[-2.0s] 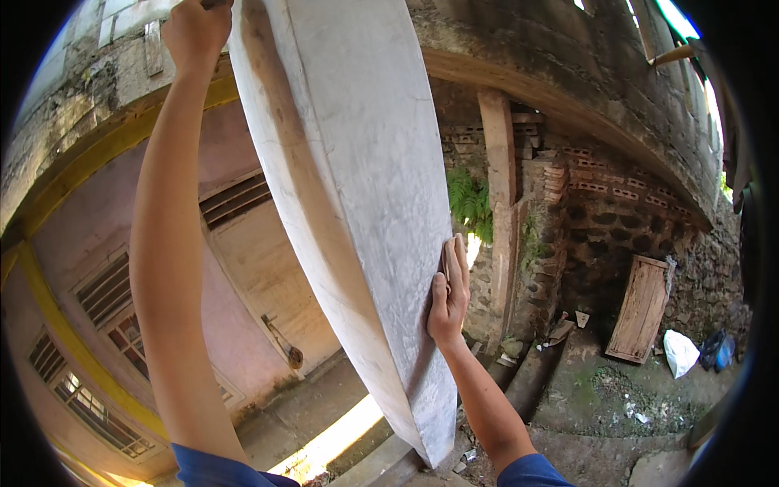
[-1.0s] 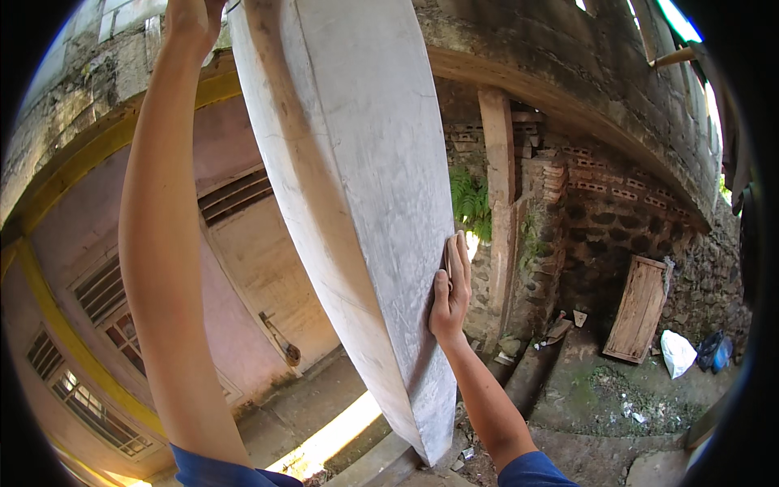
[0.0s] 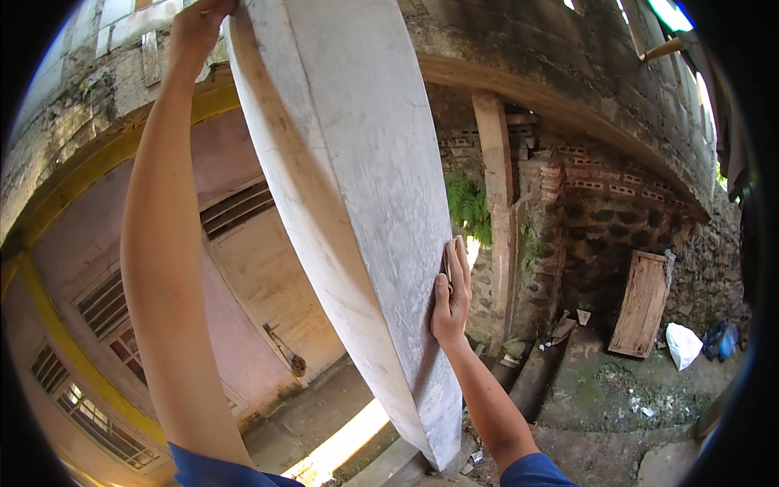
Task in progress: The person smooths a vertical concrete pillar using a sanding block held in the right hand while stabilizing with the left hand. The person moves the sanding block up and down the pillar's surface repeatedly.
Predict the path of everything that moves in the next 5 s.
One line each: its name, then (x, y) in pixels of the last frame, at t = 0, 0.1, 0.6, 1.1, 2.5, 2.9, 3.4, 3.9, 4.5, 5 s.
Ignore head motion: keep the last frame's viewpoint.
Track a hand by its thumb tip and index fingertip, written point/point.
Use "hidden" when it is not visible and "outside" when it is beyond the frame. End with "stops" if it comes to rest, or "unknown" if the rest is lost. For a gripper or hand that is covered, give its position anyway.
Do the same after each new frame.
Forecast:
brown sandpaper block: (448, 258) (446, 260) (449, 258) (451, 260) (373, 256) (384, 174) (397, 84) (446, 296) (422, 132) (400, 1)
left hand: (222, 7)/(224, 13) (223, 7)/(221, 13) (231, 11)/(230, 19) (241, 19)/(237, 27) (370, 344)/(348, 299) (409, 348)/(356, 306) (413, 344)/(360, 316) (410, 346)/(365, 321) (418, 339)/(373, 308) (403, 245)/(342, 192)
right hand: (441, 274)/(450, 245) (441, 275)/(449, 245) (441, 274)/(450, 244) (443, 274)/(451, 243) (357, 289)/(343, 243) (379, 70)/(381, 32) (381, 88)/(379, 49) (438, 302)/(438, 269) (421, 139)/(418, 97) (391, 8)/outside

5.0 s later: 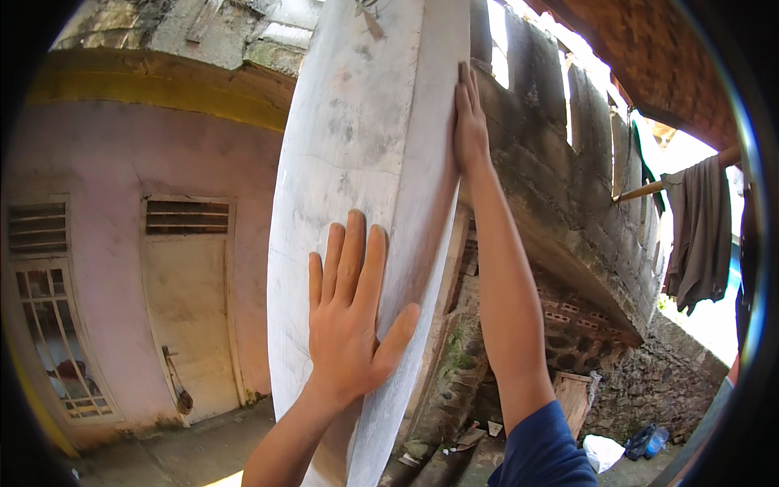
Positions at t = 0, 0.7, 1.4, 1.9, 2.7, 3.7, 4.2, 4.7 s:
brown sandpaper block: (463, 91) (429, 125) (433, 184) (405, 346) (399, 309) (410, 343) (430, 182) (399, 298)
left hand: (407, 304)/(369, 229) (372, 331)/(341, 273) (373, 339)/(347, 285) (368, 362)/(328, 318) (357, 375)/(304, 337) (358, 379)/(318, 342) (354, 380)/(313, 344) (360, 390)/(350, 362)
right hand: (455, 93)/(461, 73) (423, 146)/(427, 109) (420, 203)/(426, 163) (387, 370)/(392, 339) (383, 337)/(388, 302) (390, 355)/(395, 319) (418, 201)/(426, 165) (382, 326)/(391, 290)

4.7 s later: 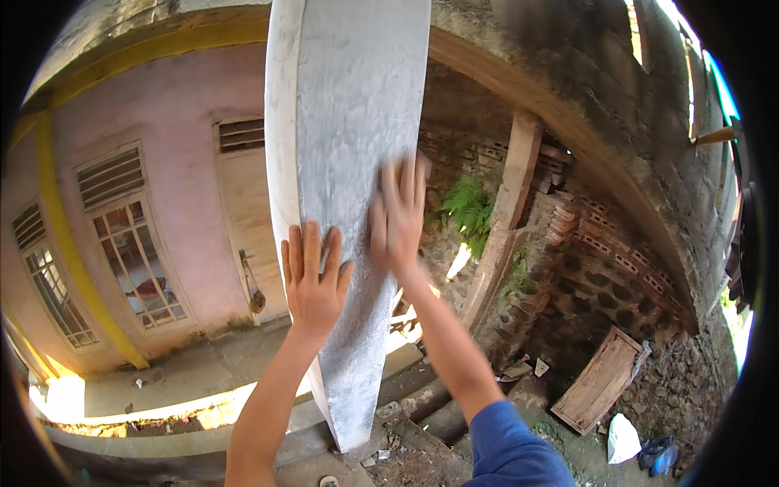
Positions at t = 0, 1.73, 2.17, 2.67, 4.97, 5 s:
brown sandpaper block: (399, 178) (395, 232) (381, 374) (381, 327) (339, 94) (322, 124)
left hand: (352, 264)/(336, 231) (354, 233)/(358, 195) (353, 234)/(355, 192) (357, 329)/(381, 304) (322, 347)/(311, 335) (318, 344)/(308, 333)
right hand: (380, 204)/(391, 170) (415, 244)/(387, 232) (386, 364)/(378, 369) (370, 339)/(381, 317) (308, 137)/(294, 94) (302, 180)/(286, 140)

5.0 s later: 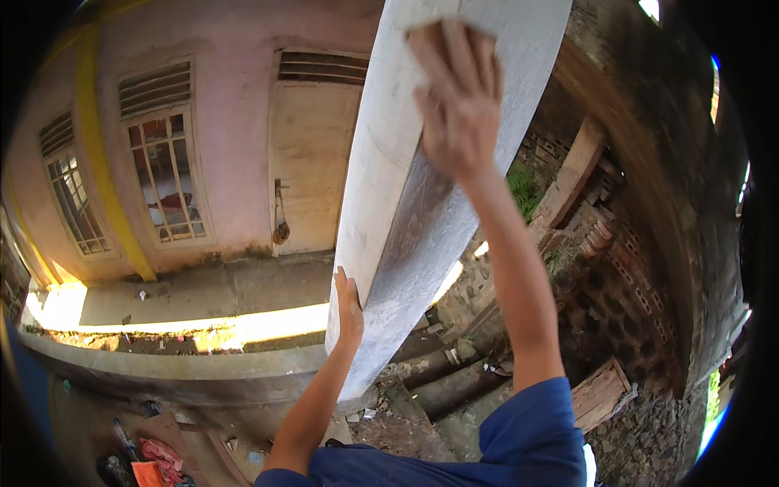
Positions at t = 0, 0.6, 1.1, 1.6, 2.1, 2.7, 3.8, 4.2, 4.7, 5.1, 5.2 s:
brown sandpaper block: (453, 51) (482, 77) (376, 318) (402, 252) (456, 144) (459, 151) (430, 267) (406, 319) (431, 237) (394, 305) (422, 211)
left hand: (352, 281)/(342, 267) (364, 266)/(350, 243) (337, 262)/(349, 249) (330, 263)/(344, 252) (387, 184)/(381, 149) (417, 189)/(403, 141) (394, 286)/(430, 262) (439, 191)/(474, 156) (421, 211)/(451, 178) (411, 216)/(428, 181) (412, 214)/(430, 179)
right hand: (413, 99)/(411, 54) (441, 126)/(447, 83) (357, 331)/(356, 317) (363, 268)/(384, 236) (408, 175)/(437, 133) (424, 171)/(440, 128) (439, 263)/(423, 258) (411, 315)/(402, 312) (439, 251)/(422, 241) (400, 301)/(386, 294) (436, 228)/(416, 209)

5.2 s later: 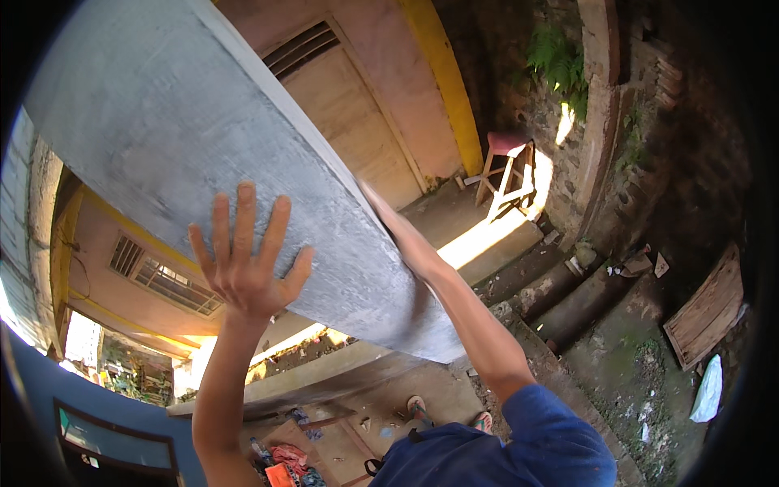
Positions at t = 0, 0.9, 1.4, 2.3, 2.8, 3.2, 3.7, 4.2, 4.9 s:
brown sandpaper block: (366, 195) (241, 48) (314, 137) outside (252, 145) (205, 105) hidden hidden hidden
left hand: (303, 243)/(285, 200) (273, 250)/(242, 217) (240, 254)/(150, 254) (226, 267)/(190, 239) (221, 264)/(178, 268) (297, 200)/(215, 207) (312, 134)/(268, 104) (358, 188)/(302, 164) (403, 276)/(376, 281)
right hand: (385, 210)/(368, 190) (269, 83)/(256, 55) (319, 146)/(306, 116) outside (274, 160)/(238, 113) (220, 60)/(189, 29) (309, 135)/(277, 107) (426, 307)/(415, 289) (576, 338)/(578, 335)

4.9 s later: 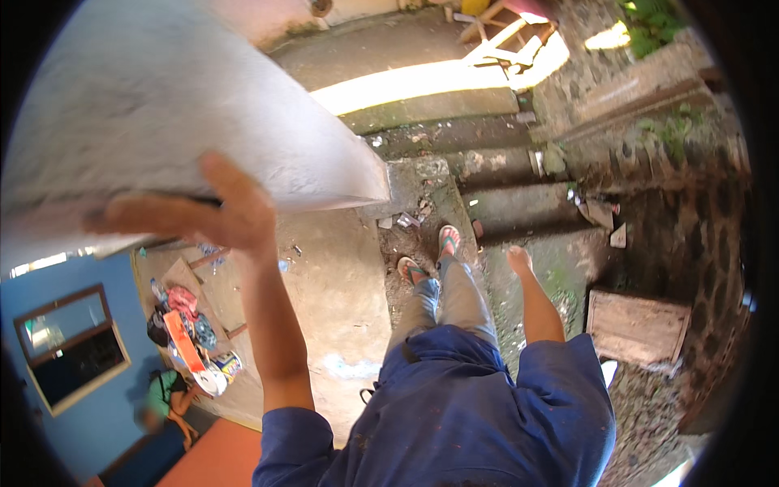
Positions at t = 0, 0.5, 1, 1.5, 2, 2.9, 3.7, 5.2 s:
brown sandpaper block: hidden (406, 221) (406, 221) (407, 225) (368, 158) (334, 144) (309, 86) hidden
left hand: (212, 146)/(108, 206) (220, 188)/(163, 244) unknown
right hand: (506, 252)/(509, 248) (422, 250)/(421, 247) (408, 239)/(407, 234) (406, 228)/(407, 225) (370, 178)/(384, 159) (380, 176)/(374, 137) (366, 141)/(317, 88) unknown

